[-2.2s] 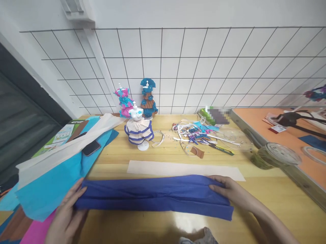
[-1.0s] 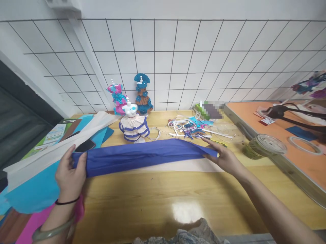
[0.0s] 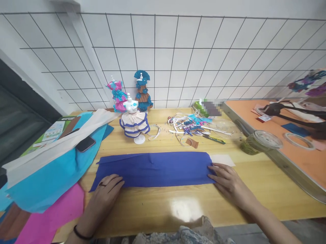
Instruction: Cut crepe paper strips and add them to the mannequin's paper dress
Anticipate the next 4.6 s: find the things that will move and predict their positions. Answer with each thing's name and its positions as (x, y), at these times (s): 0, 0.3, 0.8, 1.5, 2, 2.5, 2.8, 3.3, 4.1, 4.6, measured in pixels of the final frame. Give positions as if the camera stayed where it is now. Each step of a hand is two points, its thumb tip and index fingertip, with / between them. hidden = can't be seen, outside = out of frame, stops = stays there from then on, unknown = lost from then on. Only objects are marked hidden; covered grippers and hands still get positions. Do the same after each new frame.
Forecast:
left hand: (117, 187)/(124, 183) (116, 193)/(126, 187) (124, 190)/(128, 189) (127, 189)/(128, 190) (125, 191)/(125, 191) (127, 186)/(124, 189) (128, 185)/(123, 189) (129, 184)/(122, 189) stops
right hand: (215, 181)/(207, 177) (217, 190)/(208, 183) (214, 189)/(207, 183) (193, 187)/(189, 185) (216, 183)/(213, 183) (216, 179)/(215, 184) (216, 179)/(217, 185) (216, 180)/(218, 186) stops

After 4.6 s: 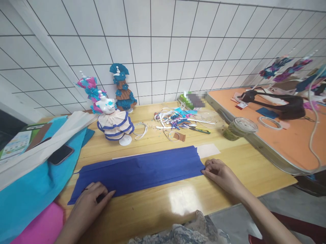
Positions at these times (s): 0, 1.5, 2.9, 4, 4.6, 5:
left hand: (115, 191)/(106, 200) (117, 192)/(107, 200) (129, 192)/(135, 185) (162, 181)/(165, 183) (161, 183)/(165, 183) (162, 187)/(173, 181)
right hand: (203, 171)/(208, 176) (205, 181)/(200, 175) (193, 178)/(189, 172) (203, 171)/(203, 175) (203, 170)/(207, 175) (204, 169)/(208, 175)

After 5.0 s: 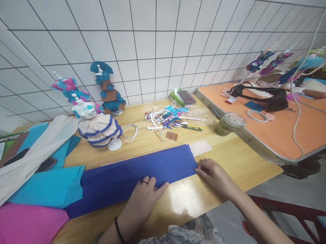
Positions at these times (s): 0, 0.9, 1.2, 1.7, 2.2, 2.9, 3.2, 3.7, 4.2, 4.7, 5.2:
dark blue crepe paper strip: (134, 176) (134, 176) (134, 176) (134, 177) (133, 177) (133, 177) (133, 177) (135, 178) (136, 181) (139, 180) (140, 181)
left hand: (156, 192)/(166, 184) (156, 191)/(165, 186) (156, 192)/(166, 186) (157, 193)/(165, 186) (155, 192)/(166, 186) (145, 195)/(156, 188) (138, 196)/(150, 190) (144, 198)/(155, 190) (147, 200)/(155, 190) (118, 203)/(126, 186) (88, 219)/(92, 217)
right hand: (197, 168)/(201, 174) (198, 169)/(198, 169) (180, 199)/(174, 187) (171, 221)/(167, 188) (182, 204)/(182, 180) (184, 203)/(183, 180) (186, 201)/(185, 179) (188, 198)/(186, 178) (161, 215)/(155, 192) stops

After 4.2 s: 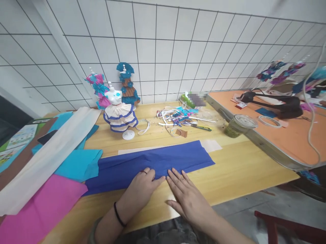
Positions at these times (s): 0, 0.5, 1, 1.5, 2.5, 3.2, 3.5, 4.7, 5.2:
left hand: (156, 185)/(164, 178) (130, 184)/(137, 170) (104, 192)/(106, 193) (98, 188)/(102, 186) (92, 191)/(96, 183) (90, 192)/(96, 184) (89, 193)/(96, 184) (90, 196)/(99, 186) (109, 191)/(105, 195)

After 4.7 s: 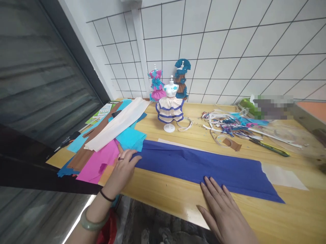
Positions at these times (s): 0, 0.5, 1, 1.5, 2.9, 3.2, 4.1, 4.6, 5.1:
left hand: (135, 162)/(141, 159) (148, 166)/(144, 168) (163, 169)/(145, 165) stops
right hand: (198, 209)/(200, 185) (199, 208)/(200, 184) (199, 207)/(200, 184) (184, 202)/(183, 181) (217, 212)/(211, 184) (227, 209)/(223, 182) (249, 220)/(242, 194) (212, 219)/(206, 188) (262, 216)/(258, 189)

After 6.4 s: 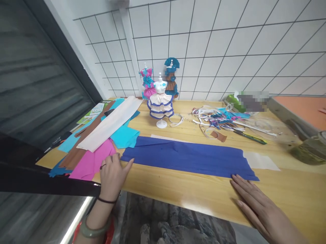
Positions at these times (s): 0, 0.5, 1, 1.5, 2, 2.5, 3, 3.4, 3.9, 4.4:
left hand: (131, 159)/(118, 155) (121, 155)/(121, 158) (125, 156)/(122, 160) (124, 158)/(121, 161) (125, 158)/(121, 158) (122, 157)/(126, 156) (172, 193)/(166, 165) (161, 192)/(159, 165) (150, 181)/(140, 162) (139, 173)/(129, 162)

